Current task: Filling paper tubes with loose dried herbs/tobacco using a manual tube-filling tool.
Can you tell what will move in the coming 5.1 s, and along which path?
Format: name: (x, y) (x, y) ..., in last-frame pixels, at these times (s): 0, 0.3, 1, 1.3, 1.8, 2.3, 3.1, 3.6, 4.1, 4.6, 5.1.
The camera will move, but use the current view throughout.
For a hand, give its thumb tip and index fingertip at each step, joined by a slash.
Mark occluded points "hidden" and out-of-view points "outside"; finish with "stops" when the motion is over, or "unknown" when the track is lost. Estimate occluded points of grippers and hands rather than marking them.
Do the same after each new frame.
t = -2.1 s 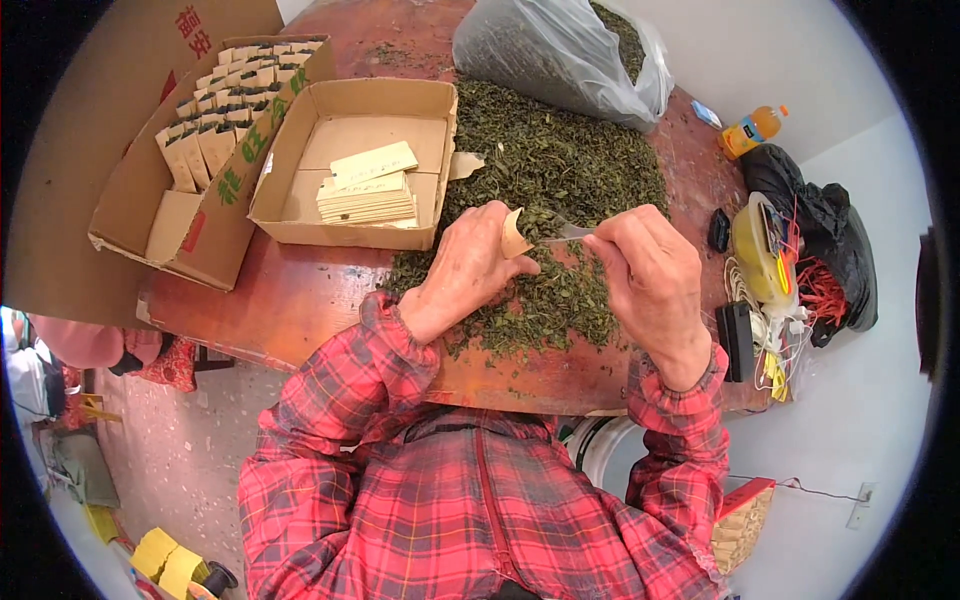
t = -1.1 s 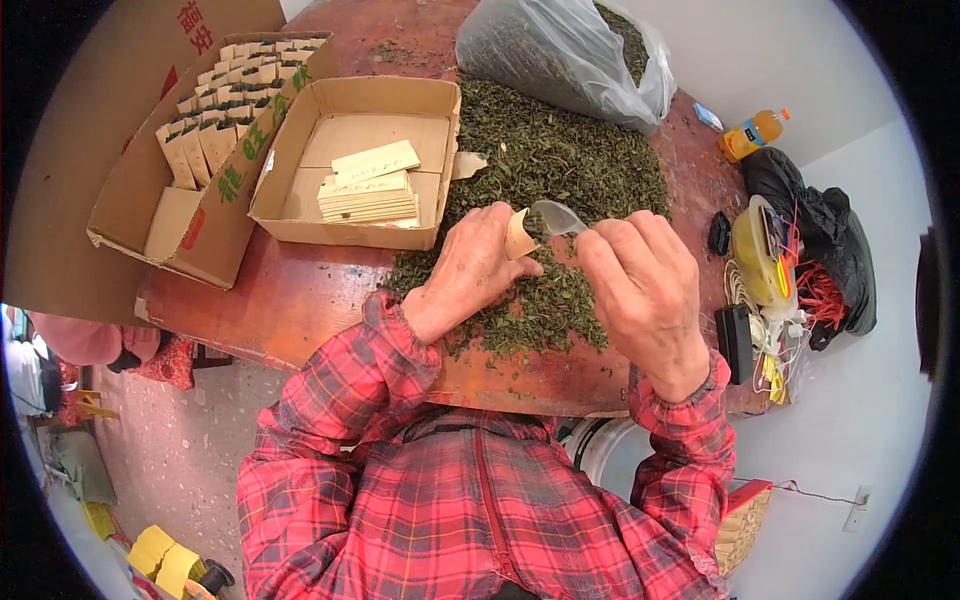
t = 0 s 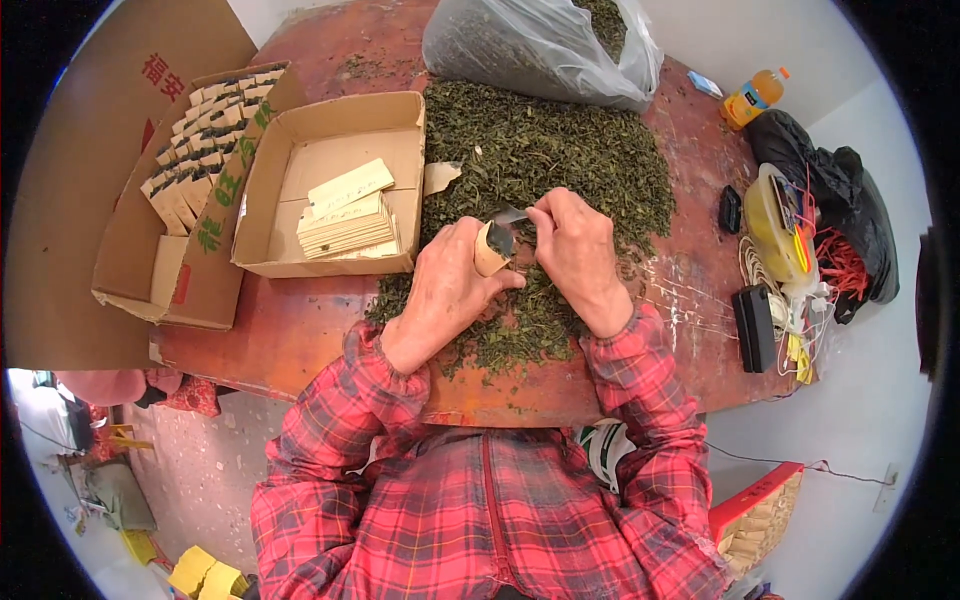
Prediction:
clear plastic spoon: (514, 216) (503, 220) (509, 206) (535, 206) (567, 228) (549, 233) (523, 229) (552, 211) (553, 229) (533, 208) (563, 208)
small kraft paper pouch: (490, 252) (491, 252) (492, 250) (493, 246) (501, 242) (502, 242) (507, 241) (501, 241) (491, 249) (487, 249) (493, 242)
right hand: (535, 209)/(546, 213) (520, 217)/(525, 215) (528, 211)/(528, 207) (559, 213)/(559, 208) (597, 237)/(599, 232) (575, 243)/(575, 238) (555, 258)/(539, 240) (588, 236)/(580, 220) (573, 235)/(575, 233) (546, 211)/(547, 212) (586, 214)/(587, 205)

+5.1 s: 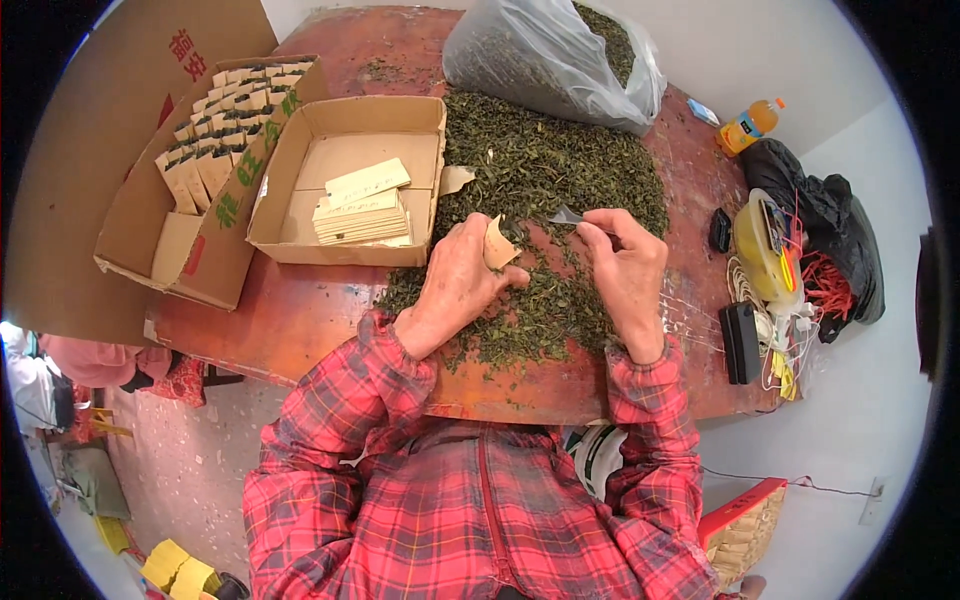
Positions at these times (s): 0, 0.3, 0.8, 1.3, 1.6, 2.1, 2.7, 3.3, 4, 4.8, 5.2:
clear plastic spoon: (567, 217) (571, 233) (559, 239) (555, 241) (548, 240) (543, 238) (544, 235) (566, 232) (529, 246) (527, 252) (522, 253)
small kraft paper pouch: (498, 246) (501, 244) (509, 245) (512, 249) (515, 251) (518, 252) (514, 254) (512, 252) (509, 258) stops
left hand: (522, 278)/(492, 235) (523, 277)/(492, 235) (524, 275)/(494, 238) (520, 276)/(502, 237) (522, 279)/(507, 238) (531, 281)/(515, 235) (523, 274)/(512, 235) (521, 273)/(510, 232) (521, 274)/(512, 231) (502, 288)/(489, 256) (504, 283)/(494, 253)
right hand: (588, 224)/(589, 216) (593, 239)/(597, 228) (579, 246)/(580, 237) (576, 252)/(579, 247) (570, 254)/(571, 251) (564, 255)/(560, 256) (572, 250)/(567, 246) (597, 248)/(591, 234) (555, 269)/(545, 256) (559, 276)/(542, 255) (556, 279)/(536, 257)

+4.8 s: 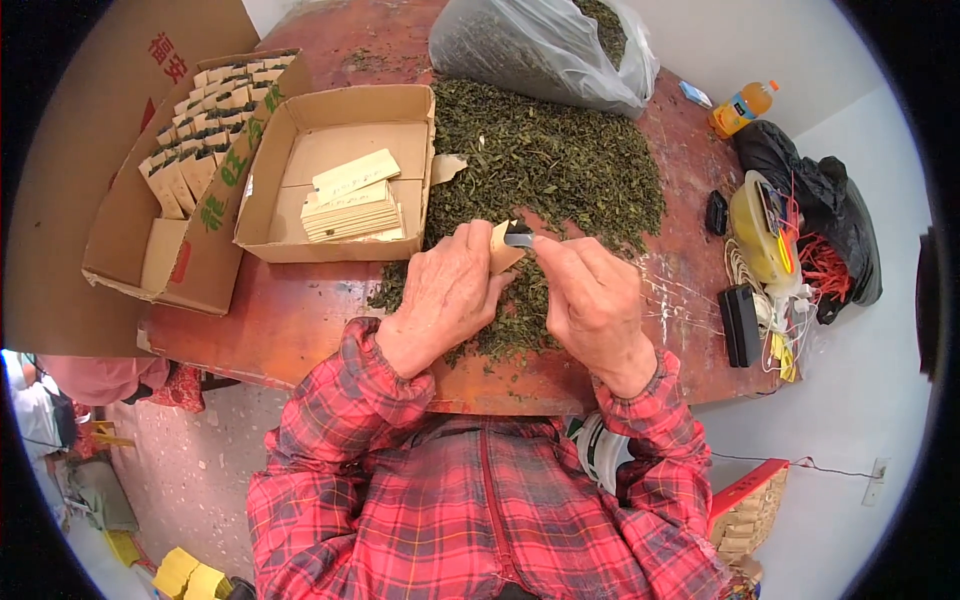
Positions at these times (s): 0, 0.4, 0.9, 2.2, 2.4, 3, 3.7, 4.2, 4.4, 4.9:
clear plastic spoon: (523, 240) (518, 242) (515, 243) (607, 233) (618, 253) (593, 228) (573, 212) (558, 210) (564, 207) (577, 224)
right hand: (557, 264)/(540, 243) (554, 267)/(533, 245) (546, 268)/(528, 247) (633, 237)/(635, 233) (639, 251)/(640, 253) (607, 227)/(613, 230) (587, 215)/(586, 214) (570, 207)/(569, 207) (580, 208)/(577, 206) (596, 228)/(593, 224)

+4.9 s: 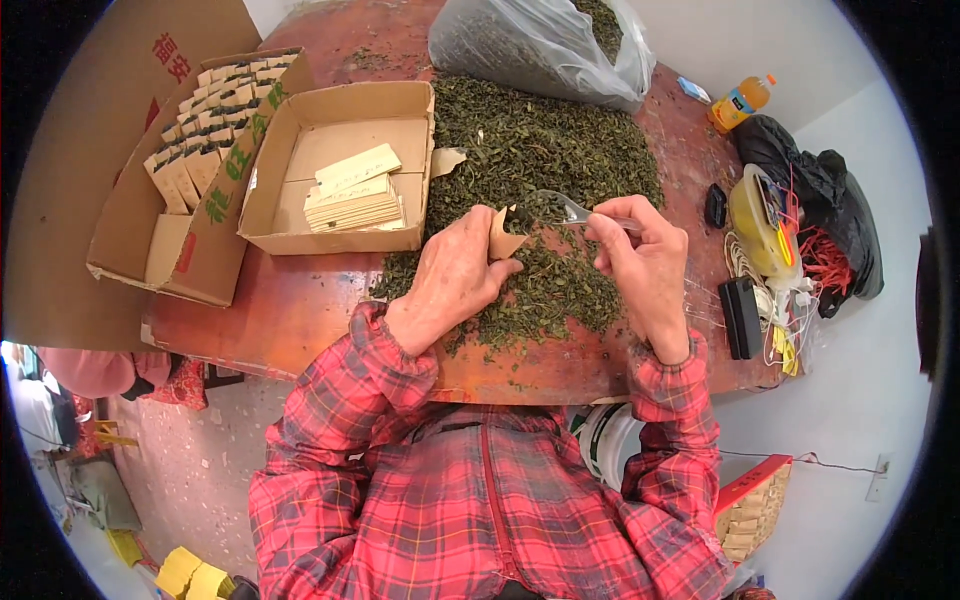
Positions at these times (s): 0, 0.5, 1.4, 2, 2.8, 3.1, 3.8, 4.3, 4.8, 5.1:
clear plastic spoon: (576, 214) (561, 216) (547, 206) (558, 202) (534, 228) (526, 228) (535, 220) (537, 218) (526, 229) (516, 226)
right hand: (595, 218)/(592, 214) (579, 219)/(586, 220) (564, 231)/(566, 225) (583, 225)/(578, 210) (571, 258)/(544, 234) (559, 264)/(541, 234) (574, 244)/(551, 224) (582, 241)/(557, 221) (564, 253)/(535, 233) (554, 251)/(527, 229)

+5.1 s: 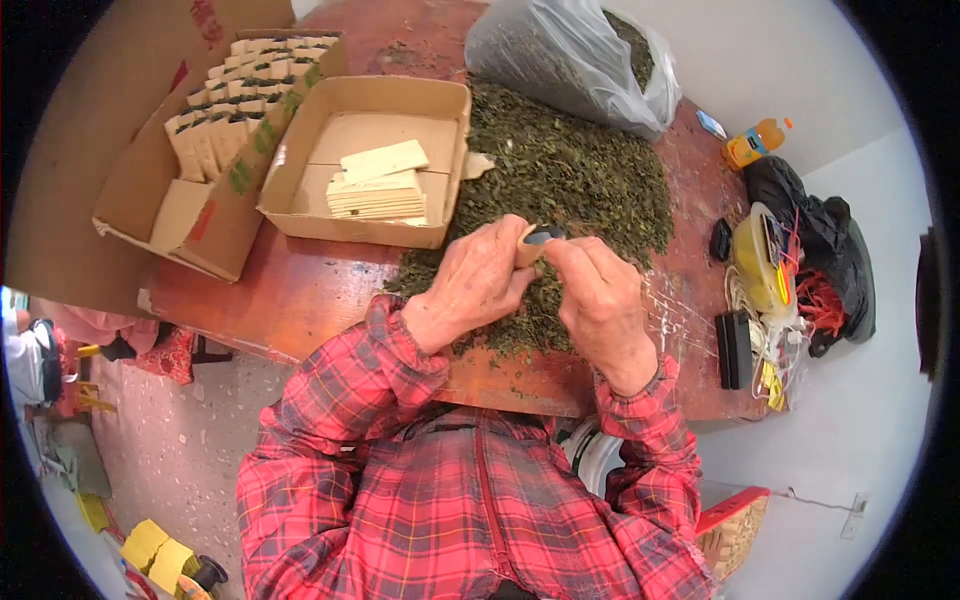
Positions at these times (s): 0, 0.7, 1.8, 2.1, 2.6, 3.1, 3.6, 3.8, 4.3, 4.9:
clear plastic spoon: (540, 238) (631, 250) (599, 235) (595, 237) (588, 237) (551, 250) (530, 264) stops
small kraft paper pouch: (526, 249) (491, 234) (173, 162) (173, 162) (174, 161) stops
small kraft paper pouch: (384, 159) (384, 159) (384, 159) (384, 159) (384, 159) (384, 159) (384, 159) (410, 154) (408, 146) (402, 141)
left hand: (526, 269)/(522, 235) (499, 270)/(476, 212) (188, 170)/(182, 167) (185, 169)/(181, 159) (168, 176)/(158, 170) (392, 156)/(385, 129) (383, 171)/(381, 150) (387, 170)/(384, 153) (383, 164)/(374, 154) (381, 156)/(372, 157)
right hand: (572, 267)/(550, 243) (662, 284)/(660, 266) (626, 251)/(623, 238) (623, 252)/(618, 243) (618, 255)/(614, 242) (578, 261)/(574, 251) (555, 271)/(556, 264) (551, 276)/(553, 268) stops

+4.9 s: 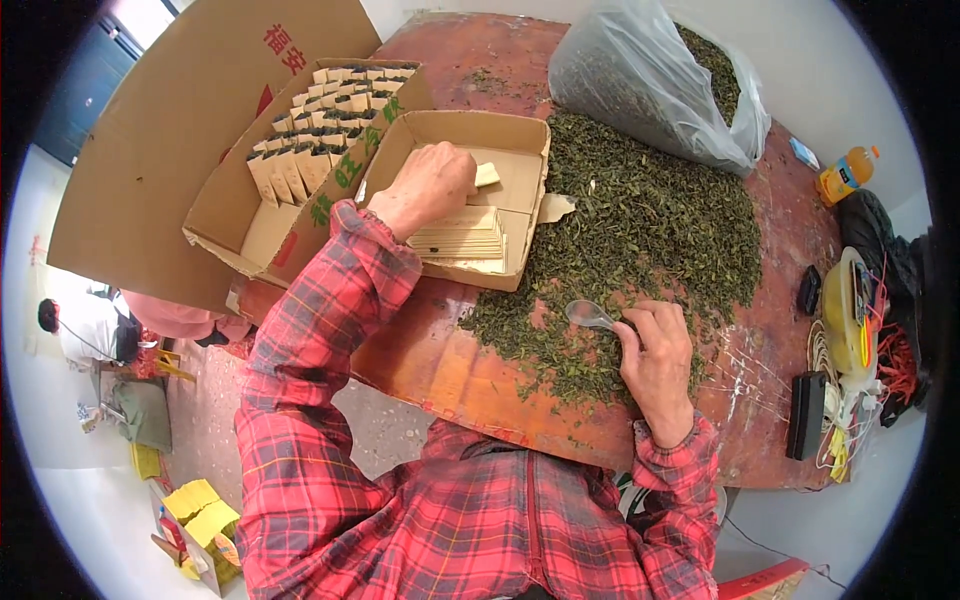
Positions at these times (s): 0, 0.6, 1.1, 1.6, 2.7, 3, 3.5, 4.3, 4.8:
small kraft paper pouch: (480, 177) (477, 175) (468, 180) (493, 179) (611, 312) (612, 310) (616, 329) (601, 319) (584, 312)
left hand: (464, 187)/(456, 187) (463, 182)/(452, 182) (440, 166)/(441, 166) (468, 184)/(464, 175) (602, 332)/(606, 291) (594, 325)/(600, 282) (595, 341)/(603, 300) (579, 340)/(597, 292) (573, 331)/(593, 285)
right hand: (624, 324)/(631, 317) (628, 323)/(631, 317) (637, 321)/(637, 313) outside (616, 314)/(621, 320) (609, 314)/(611, 311) (606, 327)/(624, 335) (593, 319)/(619, 333) (595, 323)/(606, 314)

